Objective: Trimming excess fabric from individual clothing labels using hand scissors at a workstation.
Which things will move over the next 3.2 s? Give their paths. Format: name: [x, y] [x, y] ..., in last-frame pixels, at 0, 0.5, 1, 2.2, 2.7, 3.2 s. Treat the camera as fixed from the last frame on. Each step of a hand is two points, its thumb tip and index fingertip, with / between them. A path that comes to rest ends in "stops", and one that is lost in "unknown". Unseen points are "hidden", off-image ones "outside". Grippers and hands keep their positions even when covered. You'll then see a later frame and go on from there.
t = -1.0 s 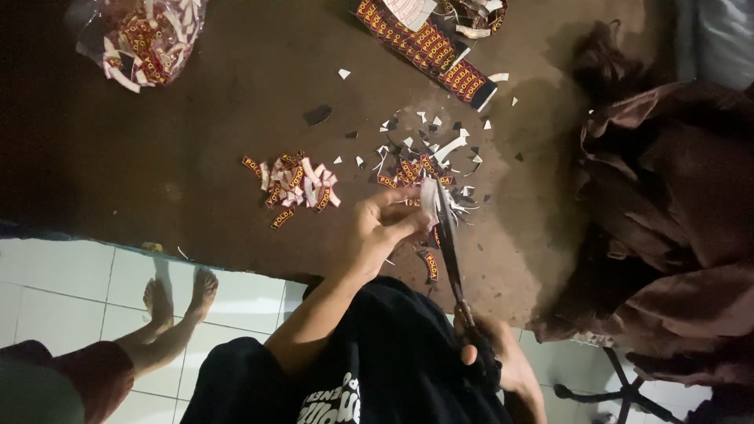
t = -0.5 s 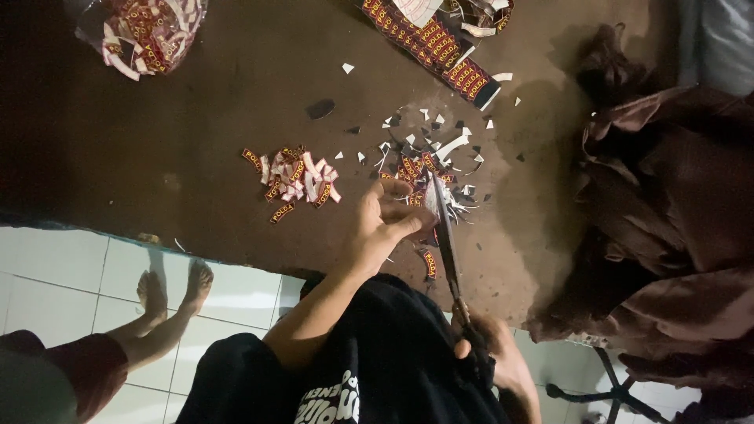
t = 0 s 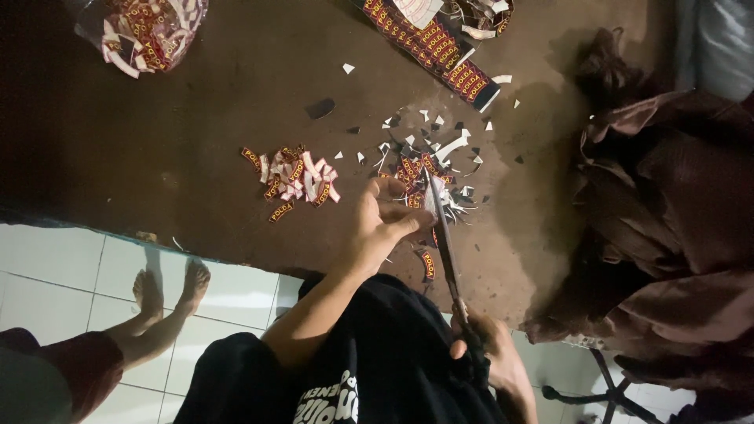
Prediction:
small white-backed clothing label: [431, 204] [432, 209] [433, 218] [437, 228] [439, 234] [442, 238]
left hand: [422, 220]/[406, 192] [419, 224]/[399, 197] [424, 229]/[401, 202] [430, 220]/[434, 210] [432, 224]/[439, 217] [439, 223]/[448, 221]
right hand: [456, 344]/[460, 345] [448, 338]/[459, 338] [445, 335]/[455, 336] [445, 334]/[458, 337] [448, 336]/[460, 333] [441, 325]/[456, 330]

